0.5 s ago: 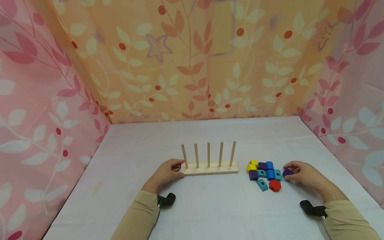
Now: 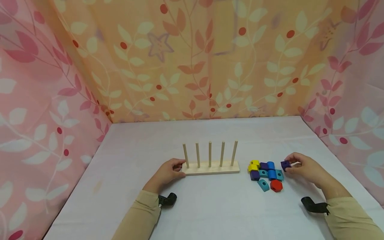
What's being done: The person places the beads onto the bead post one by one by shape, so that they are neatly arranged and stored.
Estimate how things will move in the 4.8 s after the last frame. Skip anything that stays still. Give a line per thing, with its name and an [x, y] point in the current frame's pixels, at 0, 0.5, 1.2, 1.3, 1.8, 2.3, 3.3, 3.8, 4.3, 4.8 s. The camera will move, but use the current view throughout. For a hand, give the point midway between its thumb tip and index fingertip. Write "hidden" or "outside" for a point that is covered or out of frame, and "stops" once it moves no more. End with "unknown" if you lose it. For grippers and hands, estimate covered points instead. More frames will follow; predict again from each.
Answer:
purple square bead: [286, 165] [274, 155] [247, 131] [240, 130] [207, 131] [188, 138] [184, 148] [185, 156] [187, 163] [187, 165]
right hand: [284, 167] [271, 156] [246, 132] [239, 132] [205, 132] [186, 139] [185, 144] [186, 156] [188, 163] [189, 165]

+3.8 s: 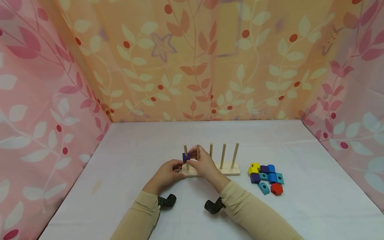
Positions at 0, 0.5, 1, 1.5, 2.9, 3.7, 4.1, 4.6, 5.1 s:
purple square bead: [186, 157] [187, 164] stops
purple square bead: [264, 169] [264, 169] [264, 169] [264, 169] hidden [265, 169] [265, 168] [266, 166] [266, 158]
right hand: [187, 157] [189, 164] [190, 166] [190, 165] [240, 156] [263, 170] [263, 171] [264, 169] [265, 159]

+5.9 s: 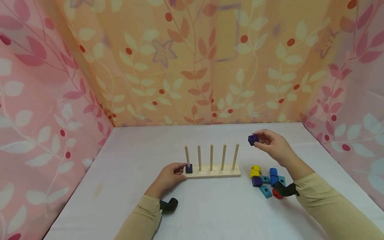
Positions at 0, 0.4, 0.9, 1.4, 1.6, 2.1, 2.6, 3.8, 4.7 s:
purple square bead: [253, 139] [237, 134] [213, 134] [192, 139] [189, 140] [187, 143] [186, 144] [188, 162] [189, 164]
right hand: [253, 139] [238, 135] [212, 134] [191, 139] [187, 140] [185, 143] [186, 143] [189, 162] [190, 166]

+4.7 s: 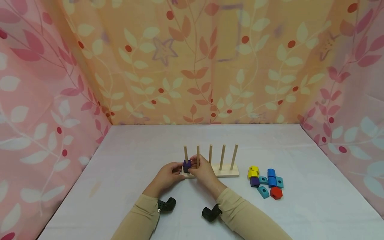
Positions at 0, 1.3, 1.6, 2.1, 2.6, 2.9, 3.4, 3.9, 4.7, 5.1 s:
right hand: [188, 166] [195, 163] [203, 163] [235, 162] [254, 171] [257, 177] [257, 180] [256, 182] [254, 185] [255, 180]

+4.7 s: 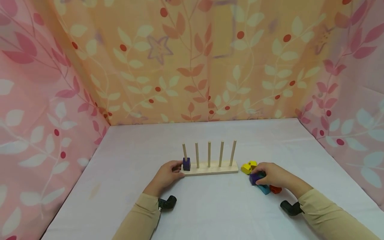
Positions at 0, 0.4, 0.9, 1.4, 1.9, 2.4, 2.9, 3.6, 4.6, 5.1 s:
purple square bead: [255, 178] [255, 172] [253, 145] [230, 134] [204, 135] [190, 136] [184, 140] [184, 148] [186, 158] [186, 159]
right hand: [253, 181] [254, 176] [252, 149] [228, 136] [203, 137] [188, 138] [183, 141] [185, 145] [186, 160] [187, 162]

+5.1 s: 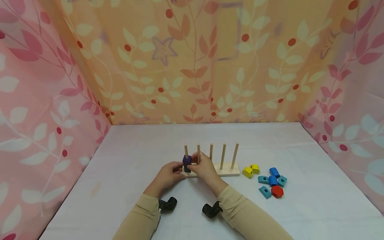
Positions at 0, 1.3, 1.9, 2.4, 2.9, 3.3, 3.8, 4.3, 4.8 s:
yellow bead: [248, 172] [248, 172] [248, 172] [249, 172] [245, 175] [245, 177] [249, 174] [252, 164] [250, 140]
right hand: [188, 163] [214, 159] [246, 164] [251, 170] [246, 176] [246, 179] [249, 174] [251, 165] [250, 141]

